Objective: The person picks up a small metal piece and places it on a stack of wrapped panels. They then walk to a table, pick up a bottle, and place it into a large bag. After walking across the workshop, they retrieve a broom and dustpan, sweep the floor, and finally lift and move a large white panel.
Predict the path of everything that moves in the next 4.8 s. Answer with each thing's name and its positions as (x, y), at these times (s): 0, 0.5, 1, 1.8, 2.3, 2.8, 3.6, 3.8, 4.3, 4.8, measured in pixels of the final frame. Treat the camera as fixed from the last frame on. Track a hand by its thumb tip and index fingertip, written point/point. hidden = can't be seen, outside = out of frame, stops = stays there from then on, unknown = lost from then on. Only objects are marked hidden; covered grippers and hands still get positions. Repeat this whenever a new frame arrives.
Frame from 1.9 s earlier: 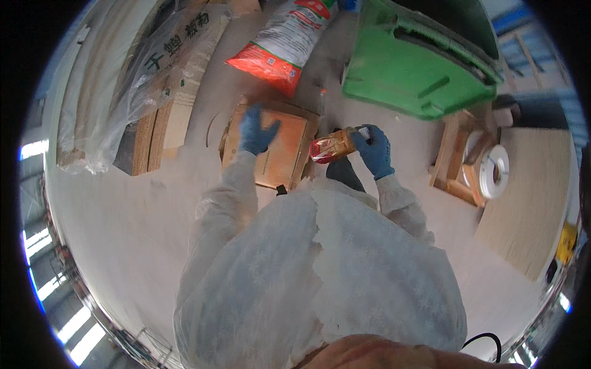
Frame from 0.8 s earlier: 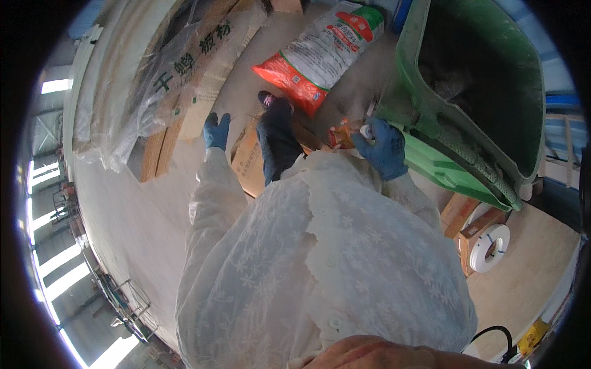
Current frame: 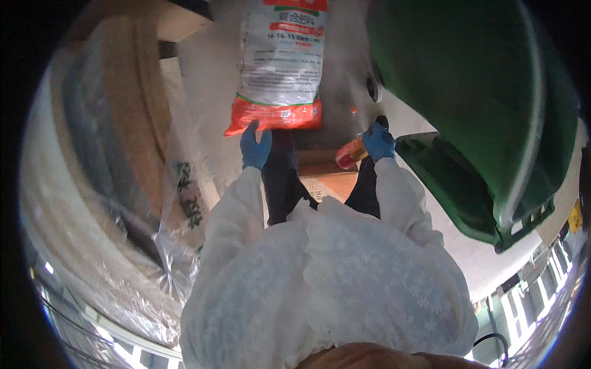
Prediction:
plastic bottle with red and yellow label: (352, 152) (345, 142) (346, 138) (327, 126) (338, 132) (337, 139) (334, 135) (329, 126) (301, 98) (311, 30)
clear plastic bottle with orange cap: (356, 120) (356, 120) (355, 121) (331, 110) (335, 119) (333, 121) (328, 115) (326, 105) (341, 69) (363, 19)
large white, green and orange woven bag: (281, 57) (281, 57) (281, 57) (284, 49) (291, 53) (292, 53) (302, 29) (303, 15) outside outside
left hand: (268, 133)/(256, 123) (277, 146)/(268, 136) (275, 139)/(268, 126) outside (301, 11)/(300, 3) (303, 2)/outside outside outside outside (305, 4)/outside
right hand: (366, 132)/(371, 129) (352, 123)/(358, 121) (351, 120)/(356, 120) (336, 107)/(342, 107) (347, 115)/(351, 117) (349, 119)/(353, 120) (346, 112)/(350, 111) (345, 102)/(350, 103) (320, 71)/(329, 70) (320, 11)/(328, 12)

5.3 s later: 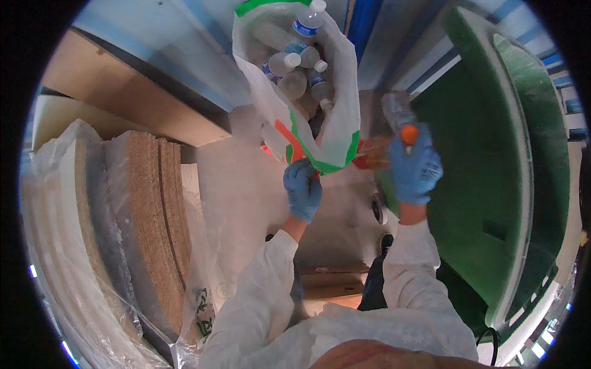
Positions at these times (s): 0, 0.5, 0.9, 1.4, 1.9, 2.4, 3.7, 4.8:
plastic bottle with red and yellow label: (373, 154) (300, 84) (309, 84) (318, 84) (324, 85) (353, 163) (332, 191) hidden
clear plastic bottle with orange cap: (400, 115) (296, 31) (288, 86) (292, 118) (296, 150) (300, 179) (282, 182) hidden
large white, green and orange woven bag: (297, 97) (288, 88) (289, 83) (284, 90) (294, 99) (308, 138) (290, 145) (322, 88)
left hand: (313, 176)/(314, 168) (308, 162)/(304, 154) (273, 90)/(263, 92) (212, 105)/(213, 106) (233, 89)/(228, 88) (232, 173)/(226, 167) (193, 144)/(186, 141) (266, 154)/(258, 148)
right hand: (396, 139)/(412, 130) (317, 68)/(319, 37) (305, 109)/(309, 77) (355, 56)/(359, 50) (374, 66)/(376, 55) (382, 109)/(391, 95) (397, 104)/(402, 96) (353, 193)/(368, 165)

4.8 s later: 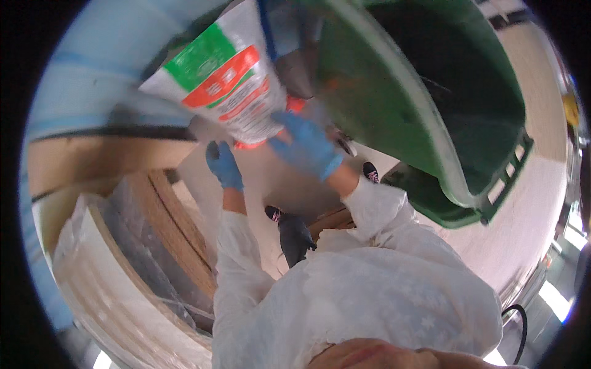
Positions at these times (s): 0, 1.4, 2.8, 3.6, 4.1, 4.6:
left hand: (220, 141)/(214, 140) (441, 125)/(434, 121) (515, 197)/(513, 194) (532, 204)/(530, 202) (533, 206)/(532, 204) (540, 203)/(539, 201)
right hand: (273, 136)/(275, 114) (512, 235)/(516, 230) (479, 254)/(473, 256) (511, 244)/(508, 243) (512, 251)/(510, 252) (529, 240)/(527, 240)

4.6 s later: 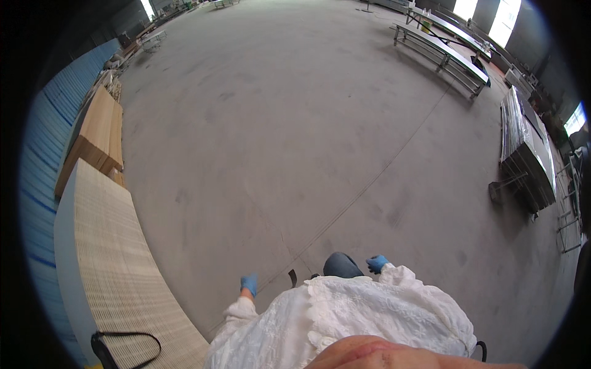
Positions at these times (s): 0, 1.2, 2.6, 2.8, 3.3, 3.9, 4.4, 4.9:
left hand: (256, 274)/(255, 277) (225, 81)/(224, 85) (192, 41)/(192, 42) (187, 40)/(187, 42) (195, 35)/(195, 36) (187, 42)/(186, 44) (188, 31)/(188, 32) (185, 34)/(184, 36)
right hand: (366, 261)/(367, 264) (298, 92)/(300, 93) (215, 32)/(217, 34) (198, 27)/(198, 29) (193, 27)/(193, 28) (201, 31)/(202, 32) (213, 29)/(214, 29) (199, 23)/(200, 23)

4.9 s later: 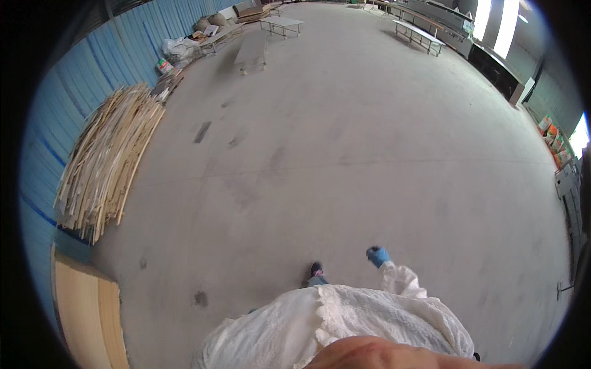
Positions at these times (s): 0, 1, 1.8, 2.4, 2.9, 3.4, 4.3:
left hand: (265, 306)/(260, 309) (293, 114)/(290, 118) (312, 60)/(311, 63) (323, 33)/(322, 34) (320, 33)/(319, 35) (327, 21)/(326, 22) (332, 17)/(331, 17)
right hand: (368, 250)/(369, 251) (365, 96)/(366, 99) (355, 53)/(355, 55) (354, 50)/(355, 51) (348, 27)/(349, 28) (353, 31)/(354, 32) (354, 20)/(354, 21)

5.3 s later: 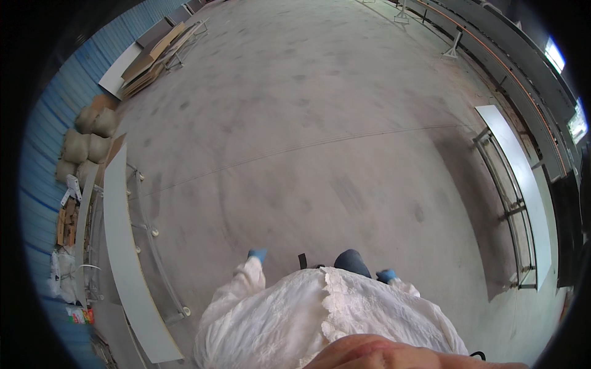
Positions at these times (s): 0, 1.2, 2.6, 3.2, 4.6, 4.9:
left hand: (267, 252)/(263, 253) (288, 47)/(288, 49) (281, 16)/(280, 18) (288, 0)/(287, 1) outside outside
right hand: (374, 273)/(377, 276) (350, 80)/(353, 83) (313, 10)/(314, 12) (314, 8)/(315, 9) outside outside

